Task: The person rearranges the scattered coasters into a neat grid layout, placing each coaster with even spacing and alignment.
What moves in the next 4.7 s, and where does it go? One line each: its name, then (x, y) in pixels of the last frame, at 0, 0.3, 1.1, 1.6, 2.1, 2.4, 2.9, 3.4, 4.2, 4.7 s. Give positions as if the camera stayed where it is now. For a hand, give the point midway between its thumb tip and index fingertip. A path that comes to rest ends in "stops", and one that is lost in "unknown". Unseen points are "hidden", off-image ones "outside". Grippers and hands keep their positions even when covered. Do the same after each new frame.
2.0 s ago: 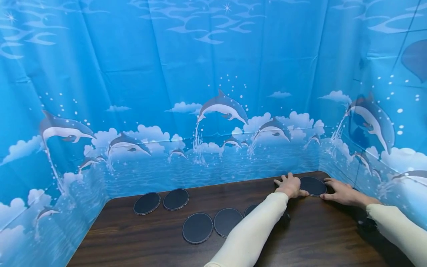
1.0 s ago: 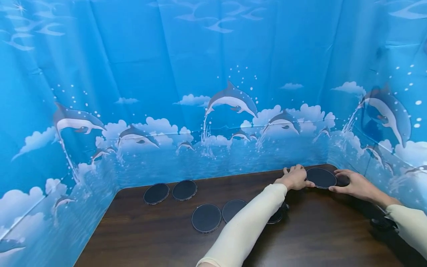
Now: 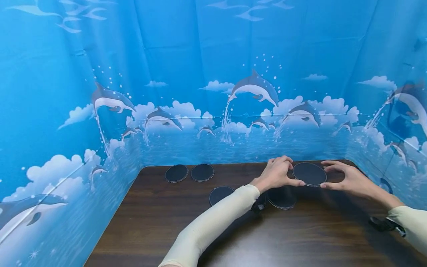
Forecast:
round black coaster: (310, 174) (293, 178) (256, 190) (255, 208) (270, 217) (277, 222) (287, 226) (291, 228) (291, 228) (287, 229)
left hand: (293, 179) (277, 183) (240, 196) (239, 214) (255, 225) (261, 229) (269, 236) (271, 238) (272, 237) (263, 231)
right hand: (316, 175) (300, 179) (262, 190) (263, 209) (278, 216) (285, 226) (294, 225) (298, 228) (299, 231) (300, 218)

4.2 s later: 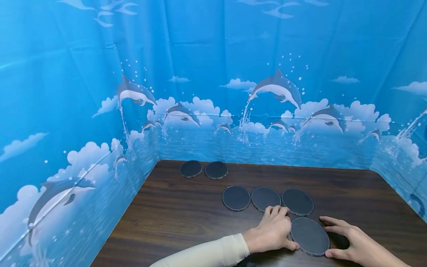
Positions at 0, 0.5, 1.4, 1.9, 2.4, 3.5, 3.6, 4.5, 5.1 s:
round black coaster: (216, 170) (216, 170) (216, 170) (216, 170) (216, 170) (216, 170) (216, 170) (217, 171) (227, 172)
left hand: (287, 243) (278, 235) (219, 172) (206, 169) (201, 168) (210, 172) (209, 172) (207, 175) (218, 174)
right hand: (317, 240) (318, 226) (263, 177) (246, 169) (237, 172) (219, 173) (220, 173) (220, 173) (232, 175)

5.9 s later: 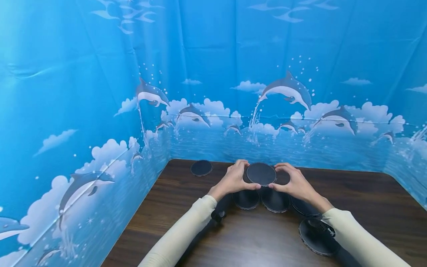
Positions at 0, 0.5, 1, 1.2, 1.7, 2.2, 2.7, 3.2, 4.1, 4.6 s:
round black coaster: (261, 174) (269, 185) (275, 211) (278, 220) (279, 228) stops
left hand: (249, 174) (255, 186) (261, 212) (265, 223) (265, 233) (265, 232) (266, 233) (266, 232) (261, 231) (233, 217)
right hand: (266, 178) (274, 191) (282, 215) (285, 225) (287, 233) (287, 233) (287, 233) (288, 235) (286, 229) (281, 217)

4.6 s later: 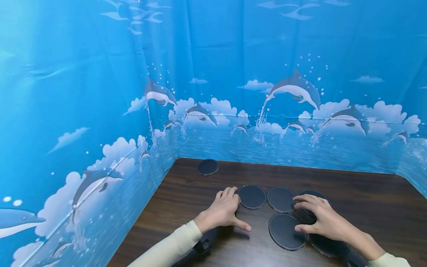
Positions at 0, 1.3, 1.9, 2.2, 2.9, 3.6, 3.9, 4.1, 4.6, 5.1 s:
left hand: (239, 216) (205, 173) (197, 167) (197, 167) (198, 168) (195, 167) (197, 168) (197, 168) (198, 168) (205, 168)
right hand: (288, 217) (240, 179) (233, 176) (226, 174) (219, 171) (216, 167) (213, 167) (212, 167) (212, 169) (219, 168)

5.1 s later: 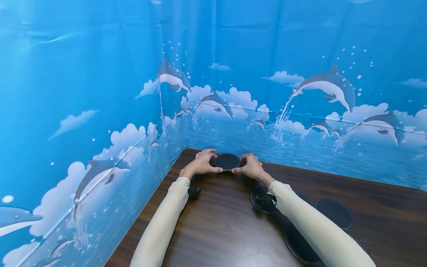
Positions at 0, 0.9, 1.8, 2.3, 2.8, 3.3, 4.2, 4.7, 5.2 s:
round black coaster: (227, 162) (241, 168) (262, 182) (267, 197) (269, 202) (268, 210) (268, 220) (268, 225) (268, 228)
left hand: (215, 164) (228, 169) (246, 182) (250, 197) (251, 202) (250, 210) (249, 220) (249, 226) (249, 227)
right hand: (231, 165) (245, 172) (268, 188) (274, 202) (276, 209) (276, 219) (276, 228) (276, 232) (276, 234)

